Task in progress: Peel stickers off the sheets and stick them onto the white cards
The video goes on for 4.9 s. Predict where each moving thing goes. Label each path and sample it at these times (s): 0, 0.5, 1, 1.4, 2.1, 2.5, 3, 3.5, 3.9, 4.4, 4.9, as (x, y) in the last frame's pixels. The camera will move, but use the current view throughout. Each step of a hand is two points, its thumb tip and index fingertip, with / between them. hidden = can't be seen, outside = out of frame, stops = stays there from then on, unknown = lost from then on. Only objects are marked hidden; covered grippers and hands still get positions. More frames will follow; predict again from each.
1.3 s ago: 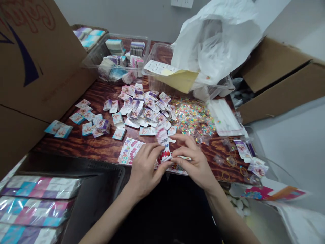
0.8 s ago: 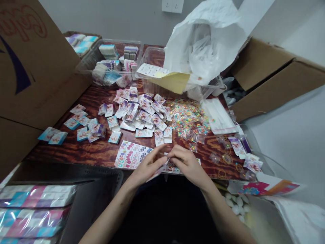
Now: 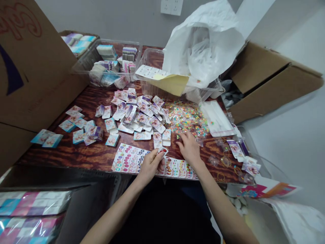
colorful nail sticker sheet: (162, 153) (167, 155) (170, 156) (172, 150) (170, 155) hidden hidden hidden hidden hidden hidden
small white printed card box: (157, 140) (157, 140) (157, 140) (157, 137) (165, 160) (167, 161) (167, 157) (167, 154) (166, 159) stops
clear packet of colorful bits: (182, 138) (170, 154) (171, 156) (175, 149) (171, 155) hidden hidden hidden hidden hidden hidden
left hand: (165, 152)/(163, 160) (174, 158)/(173, 155) (167, 157)/(170, 156) (155, 141)/(161, 137) (167, 157)/(172, 156) (167, 157)/(169, 158) (166, 156)/(167, 149) (164, 155)/(163, 148) (164, 155)/(164, 150) (166, 157)/(165, 148) (165, 157)/(167, 152)
right hand: (178, 140)/(176, 139) (172, 149)/(171, 150) (174, 153)/(176, 155) (178, 148)/(179, 150) (172, 152)/(175, 155) (169, 156)/(172, 161) (171, 153)/(170, 155) (172, 151)/(172, 147) (171, 152)/(168, 152) (170, 150)/(174, 152) (172, 153)/(174, 155)

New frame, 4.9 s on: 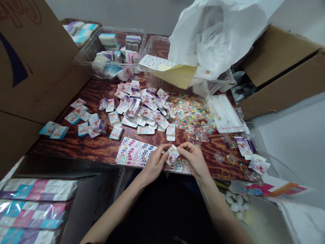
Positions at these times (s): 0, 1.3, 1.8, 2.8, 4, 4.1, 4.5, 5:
colorful nail sticker sheet: (154, 157) (154, 157) (154, 157) (154, 157) (173, 171) (179, 167) (177, 153) (168, 142)
small white printed card box: (172, 155) (170, 157) (172, 157) (113, 120) hidden hidden hidden hidden
left hand: (169, 152)/(171, 147) (170, 154)/(168, 150) (171, 155)/(171, 148) (117, 128)/(107, 117) (175, 157)/(178, 154) (177, 156)/(179, 158) (175, 152)/(179, 151) (169, 141)/(169, 148)
right hand: (177, 148)/(179, 151) (176, 151)/(175, 148) (177, 150)/(178, 151) (165, 160)/(166, 156) (177, 156)/(173, 156) (178, 153)/(177, 151) (179, 150)/(178, 152) (190, 126)/(192, 128)

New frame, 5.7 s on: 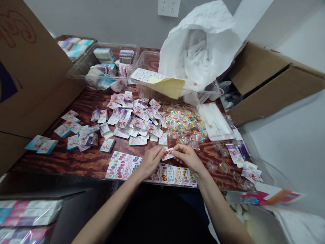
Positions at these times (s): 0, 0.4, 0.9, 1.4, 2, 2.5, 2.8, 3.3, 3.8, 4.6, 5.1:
colorful nail sticker sheet: (168, 154) (178, 149) (175, 151) (172, 153) hidden hidden hidden hidden hidden hidden hidden
small white printed card box: (163, 140) (167, 142) (168, 151) (167, 154) (168, 152) (166, 158) (167, 160) (166, 161) (166, 165) (100, 134) (103, 132)
clear packet of colorful bits: (171, 151) (182, 148) (178, 150) (174, 153) hidden hidden hidden hidden hidden hidden hidden
left hand: (164, 149)/(167, 153) (162, 142)/(171, 136) (171, 157)/(172, 146) (170, 161)/(170, 149) (167, 157)/(165, 146) (165, 159)/(162, 150) (166, 163)/(165, 155) (164, 162)/(164, 153) (165, 165)/(164, 154) (111, 145)/(101, 132) (149, 166)/(149, 154)
right hand: (172, 151)/(175, 153) (183, 147)/(186, 150) (178, 151)/(181, 154) (175, 154)/(175, 157) (170, 150)/(171, 149) (169, 153)/(168, 154) (168, 156)/(172, 156) (166, 154)/(170, 156) (166, 156)/(170, 160) (161, 170)/(163, 166) (163, 161)/(163, 162)

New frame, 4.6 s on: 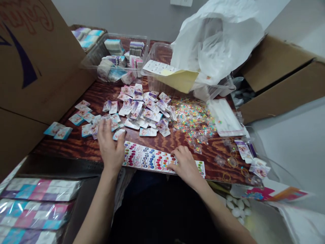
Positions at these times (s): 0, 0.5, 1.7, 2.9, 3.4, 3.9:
colorful nail sticker sheet: (157, 160) (160, 156) (172, 160) (170, 147) (176, 139) (178, 138)
clear packet of colorful bits: hidden hidden hidden (199, 122) (192, 131) (183, 137)
left hand: (125, 133)/(117, 120) (159, 155)/(160, 144) (163, 154)/(170, 155) (173, 147)/(172, 154) (181, 136)/(178, 144) (183, 134)/(179, 143)
right hand: (171, 161)/(172, 157) (173, 153)/(172, 153) (178, 153)/(179, 160) (199, 120)/(202, 122) (195, 131)/(197, 137) (189, 134)/(192, 141)

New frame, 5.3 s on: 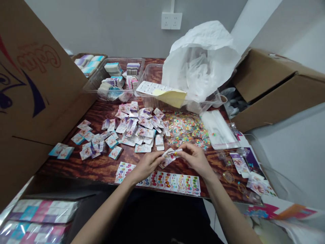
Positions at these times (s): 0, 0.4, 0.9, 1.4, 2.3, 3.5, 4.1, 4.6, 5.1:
left hand: (165, 158)/(170, 156) (165, 158)/(170, 158) (167, 160)/(171, 158) (168, 160)/(169, 152) (165, 163)/(165, 152) (120, 146)/(112, 136) (113, 147)/(105, 140) (125, 153)/(126, 148) (147, 170)/(147, 162)
right hand: (178, 151)/(179, 152) (170, 158)/(172, 160) (168, 157)/(168, 163) (172, 155)/(172, 154) (168, 157)/(172, 159) (134, 151)/(133, 151) (114, 133)/(116, 132) (133, 145)/(135, 146) (162, 174)/(161, 172)

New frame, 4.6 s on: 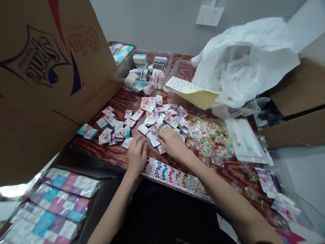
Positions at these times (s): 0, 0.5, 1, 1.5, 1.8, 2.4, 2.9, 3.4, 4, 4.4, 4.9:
colorful nail sticker sheet: (170, 176) (170, 176) (169, 157) (182, 164) (183, 179) (185, 173) (185, 170) (181, 163) (180, 156) (184, 155) (183, 155)
clear packet of colorful bits: hidden hidden hidden hidden hidden hidden hidden hidden (212, 144) (190, 152) (190, 155)
left hand: (148, 146)/(149, 141) (165, 167)/(167, 158) (173, 165)/(172, 151) (180, 168)/(186, 164) (189, 171)/(188, 178) (189, 169)/(184, 165) (182, 161)/(183, 162) (189, 161)/(187, 163) (185, 155)/(184, 154) (187, 153)/(189, 155) (170, 135)/(176, 131)
right hand: (158, 140)/(159, 141) (180, 174)/(180, 172) (182, 159)/(180, 156) (190, 162)/(186, 164) (186, 168)/(182, 167) (190, 174)/(188, 168) (191, 171)/(192, 175) (205, 147)/(204, 148) (212, 142)/(213, 144) (192, 154)/(194, 153) (192, 154)/(194, 156)

